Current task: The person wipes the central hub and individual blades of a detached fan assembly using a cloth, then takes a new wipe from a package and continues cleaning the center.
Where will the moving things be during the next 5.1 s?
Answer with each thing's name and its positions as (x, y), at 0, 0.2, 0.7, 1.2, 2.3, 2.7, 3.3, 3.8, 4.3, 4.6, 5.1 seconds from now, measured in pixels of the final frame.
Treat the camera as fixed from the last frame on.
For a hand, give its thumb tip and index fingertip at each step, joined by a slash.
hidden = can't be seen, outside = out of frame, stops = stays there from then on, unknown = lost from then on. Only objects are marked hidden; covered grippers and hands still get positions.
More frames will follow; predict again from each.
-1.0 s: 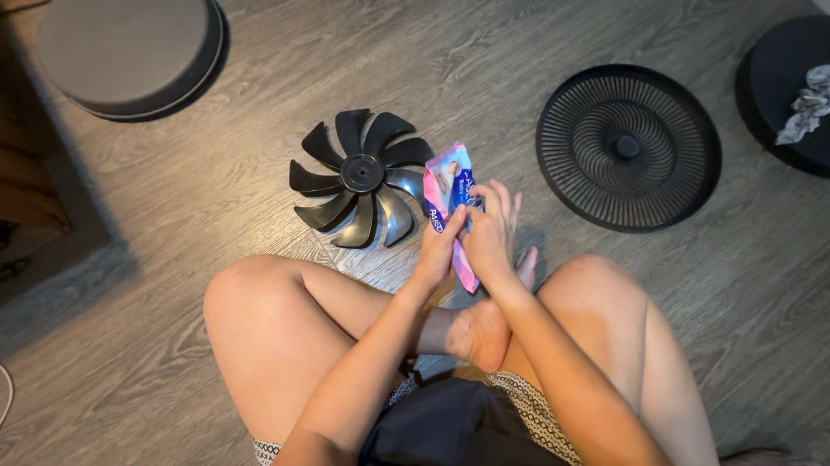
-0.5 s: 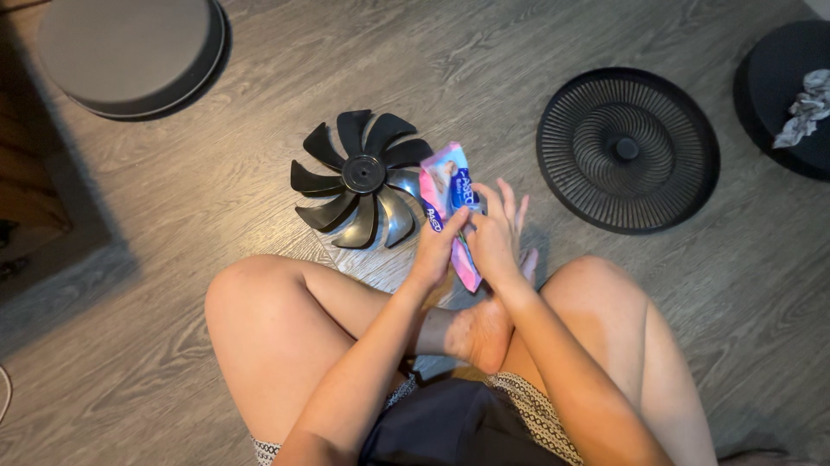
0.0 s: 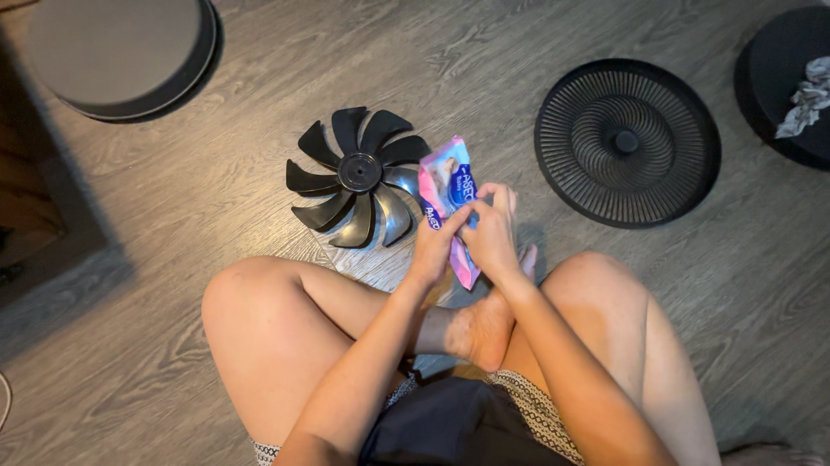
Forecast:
pink and blue wet wipes pack: (450, 210) (453, 209) (452, 208) (451, 204) (453, 208) (447, 209) (455, 207) (448, 206) (443, 204) (438, 210) (489, 172)
clean white wet wipe: hidden hidden hidden hidden hidden hidden hidden hidden hidden (493, 224) (550, 183)
left hand: (464, 211)/(468, 203) (467, 211)/(469, 203) (467, 213)/(469, 204) (464, 209)/(467, 202) (466, 214)/(469, 201) (454, 208)/(455, 194) (451, 203)/(460, 194) (456, 208)/(459, 193) (458, 212)/(457, 193) (450, 212)/(445, 197) (500, 169)/(472, 155)
right hand: (463, 224)/(468, 209) (469, 225)/(467, 211) (470, 222)/(471, 207) (469, 223)/(460, 208) (472, 222)/(467, 212) (461, 220)/(465, 212) (465, 220)/(466, 208) (464, 220)/(464, 212) (474, 202)/(474, 197) (536, 188)/(525, 179) (586, 192)/(579, 188)

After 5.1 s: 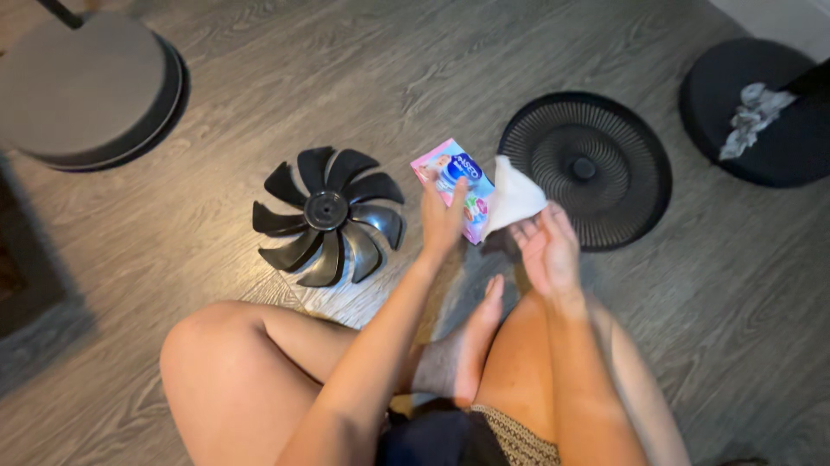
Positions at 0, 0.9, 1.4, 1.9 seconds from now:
pink and blue wet wipes pack: (455, 188) (461, 168) stops
clean white wet wipe: (514, 197) (424, 197) (514, 210) (522, 207)
left hand: (466, 184)/(439, 171) (380, 172)/(390, 174) (381, 207)/(378, 208) (447, 263)/(459, 236)
right hand: (547, 205)/(540, 201) (450, 212)/(443, 191) (547, 172)/(534, 171) (545, 182)/(539, 177)

